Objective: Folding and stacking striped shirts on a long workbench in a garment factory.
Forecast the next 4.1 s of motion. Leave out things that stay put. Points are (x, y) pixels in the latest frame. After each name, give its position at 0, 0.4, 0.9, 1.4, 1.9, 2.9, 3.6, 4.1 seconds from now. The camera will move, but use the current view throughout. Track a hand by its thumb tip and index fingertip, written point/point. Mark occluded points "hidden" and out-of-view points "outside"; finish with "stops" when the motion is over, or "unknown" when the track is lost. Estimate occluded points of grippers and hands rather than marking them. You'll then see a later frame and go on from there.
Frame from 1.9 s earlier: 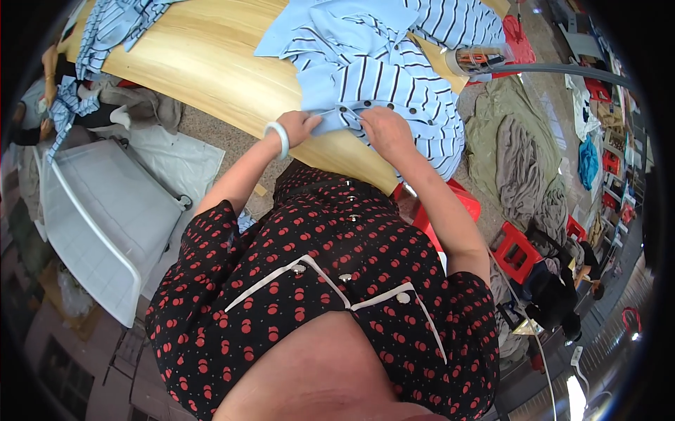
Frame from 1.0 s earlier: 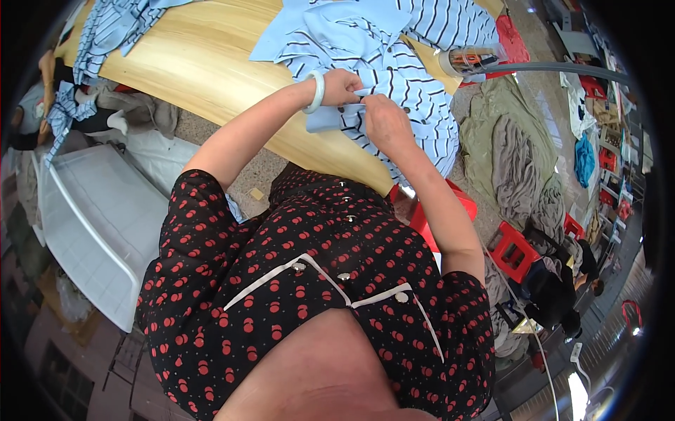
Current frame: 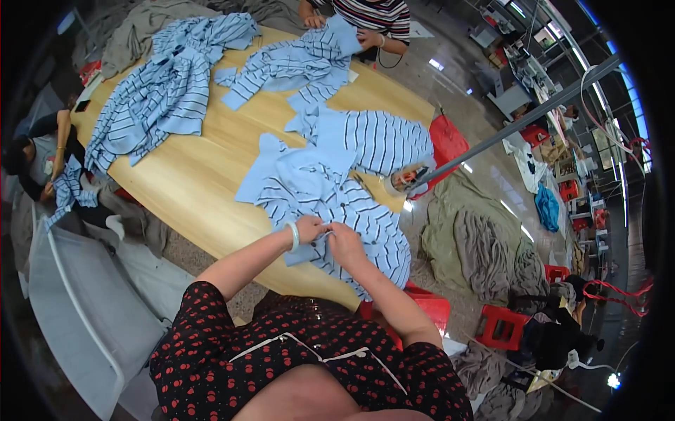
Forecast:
light blue striped shirt with dark buttons: (356, 234) (358, 231) (356, 233) (360, 234) (354, 249) stops
left hand: (326, 229)/(319, 234) (326, 237)/(320, 233) (324, 235)/(320, 235) (319, 231)/(315, 231) (317, 237)/(319, 236) (332, 235)/(322, 232) (338, 232)/(323, 227) (338, 232)/(332, 230)
right hand: (333, 236)/(330, 231) (333, 235)/(333, 235) (332, 236)/(333, 238) (334, 234)/(331, 230) (331, 239)/(328, 234) (342, 246)/(343, 243) (345, 240)/(345, 240) (347, 244)/(345, 240)

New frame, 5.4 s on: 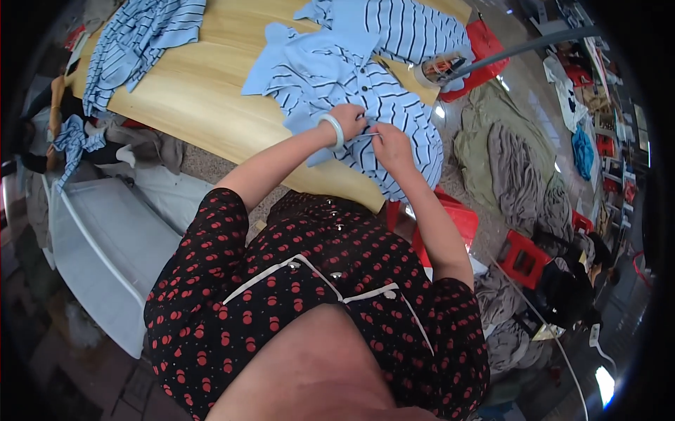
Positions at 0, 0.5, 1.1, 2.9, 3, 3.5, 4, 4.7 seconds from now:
light blue striped shirt with dark buttons: (378, 145) (380, 151) (380, 146) (379, 147) (378, 146) (381, 154) (380, 154) (389, 160)
left hand: (367, 122)/(360, 119) (366, 129)/(357, 128) (369, 123)/(359, 129) (359, 126)/(359, 125) (351, 127)/(349, 124) (378, 135)/(375, 121) (383, 140)/(379, 127) (387, 137)/(375, 138)
right hand: (378, 136)/(375, 132) (377, 139)/(375, 135) (375, 131)/(376, 125) (378, 130)/(378, 125) (388, 140)/(389, 135) (386, 151)/(388, 145) (392, 142)/(393, 141) (401, 143)/(397, 142)

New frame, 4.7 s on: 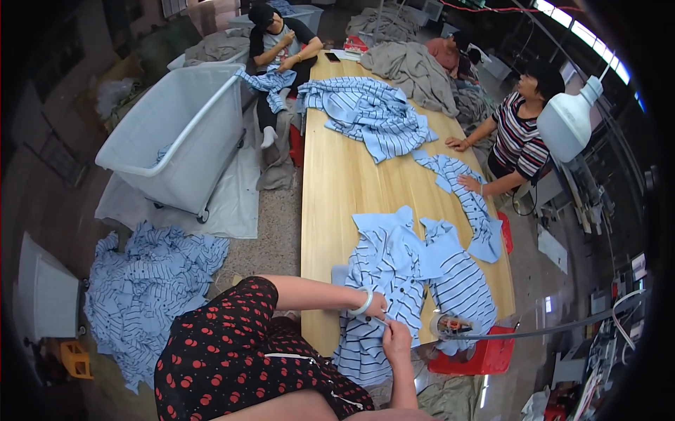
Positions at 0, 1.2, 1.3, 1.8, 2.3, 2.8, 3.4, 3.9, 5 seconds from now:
light blue striped shirt with dark buttons: (369, 332) (369, 339) (368, 339) (366, 346) (374, 340) (376, 341) (367, 340) stops
left hand: (383, 321)/(376, 316) (381, 323)/(375, 319) (381, 323)/(376, 318) (374, 328)/(373, 326) (380, 315)/(380, 312) (381, 319)/(381, 316) (360, 307)/(357, 307) (364, 311)/(356, 313) (367, 318)/(364, 312)
right hand: (389, 328)/(387, 325) (382, 329)/(385, 325) (382, 329)/(384, 325) (380, 330)/(383, 332) (390, 319)/(389, 316) (392, 320)/(394, 317) (375, 327)/(377, 322) (365, 321)/(369, 316) (372, 329)/(373, 324)

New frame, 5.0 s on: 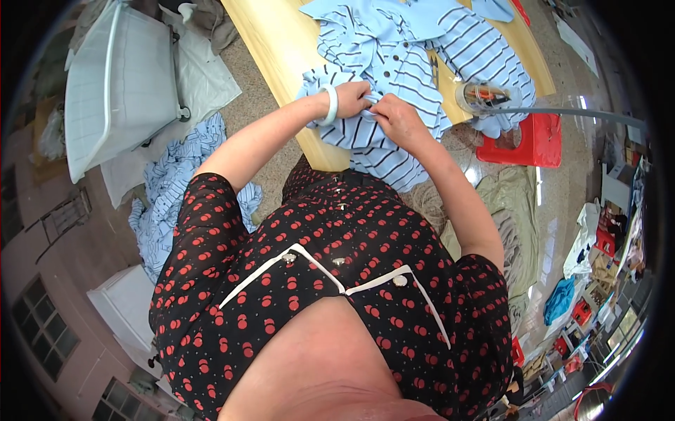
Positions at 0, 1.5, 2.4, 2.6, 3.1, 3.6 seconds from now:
left hand: (369, 110)/(364, 104) (391, 103)/(381, 100) (387, 91)/(383, 92) (386, 95)/(384, 95) (376, 96)/(376, 94) (375, 102)/(375, 99)
right hand: (377, 119)/(375, 113) (390, 107)/(389, 103) (387, 86)/(386, 85) (389, 92)/(388, 91) (389, 96)/(388, 93) (393, 100)/(391, 96)

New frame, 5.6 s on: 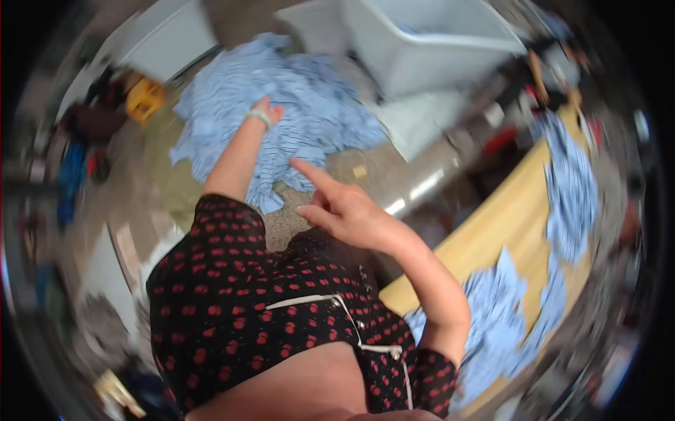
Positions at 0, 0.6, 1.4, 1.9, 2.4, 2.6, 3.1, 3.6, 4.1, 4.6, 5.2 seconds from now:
light blue striped shirt with dark buttons: (475, 326) (455, 318) (458, 306) (476, 306) (475, 313) (464, 311) (470, 310) (480, 309) (482, 313) (472, 323) (471, 324)
left hand: (250, 105)/(251, 110) (415, 187)/(411, 191) (494, 282)/(485, 277) (515, 267)/(514, 270) (482, 252)/(479, 254) (483, 266)/(468, 264) (486, 280)/(477, 282) (485, 279)/(481, 280) (473, 278)/(470, 274) (465, 274)/(457, 267) (466, 274)/(456, 266)
right hand: (307, 213)/(300, 164) (459, 311)/(460, 308) (486, 320)/(480, 324) (502, 320)/(498, 323) (461, 286)/(461, 286) (448, 275)/(447, 278) (437, 268)/(439, 262) (454, 266)/(454, 263) (475, 280)/(475, 278) (468, 280)/(470, 278) (465, 280)/(467, 281)

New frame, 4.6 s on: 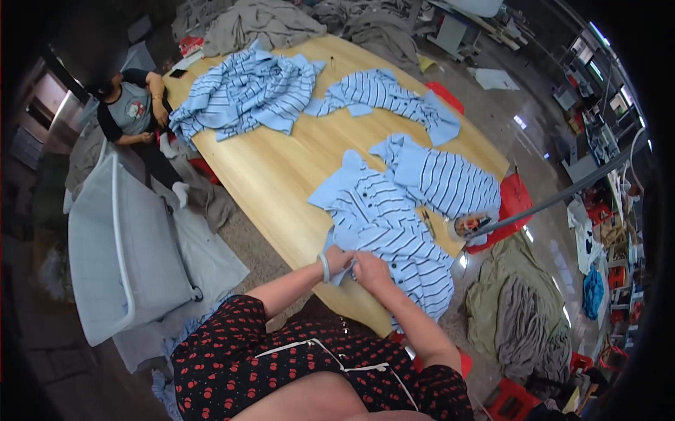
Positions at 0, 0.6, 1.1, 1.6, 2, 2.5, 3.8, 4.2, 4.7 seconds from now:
light blue striped shirt with dark buttons: (406, 268) (405, 264) (406, 262) (403, 268) (405, 262) (403, 268) (394, 265) (389, 275) (392, 275)
left hand: (355, 253)/(348, 262) (354, 255)/(347, 263) (360, 263)/(352, 263) (356, 270)/(351, 272) (354, 258)/(351, 258) (350, 257)/(345, 259) (349, 225)/(349, 232) (342, 253)/(344, 258) (342, 262)/(340, 266)
right hand: (358, 264)/(356, 259) (359, 264)/(360, 260) (363, 264)/(361, 259) (360, 268)/(360, 268) (363, 261)/(362, 258) (363, 262)/(359, 258) (434, 288)/(436, 284) (439, 266)/(440, 259) (367, 275)/(367, 270)

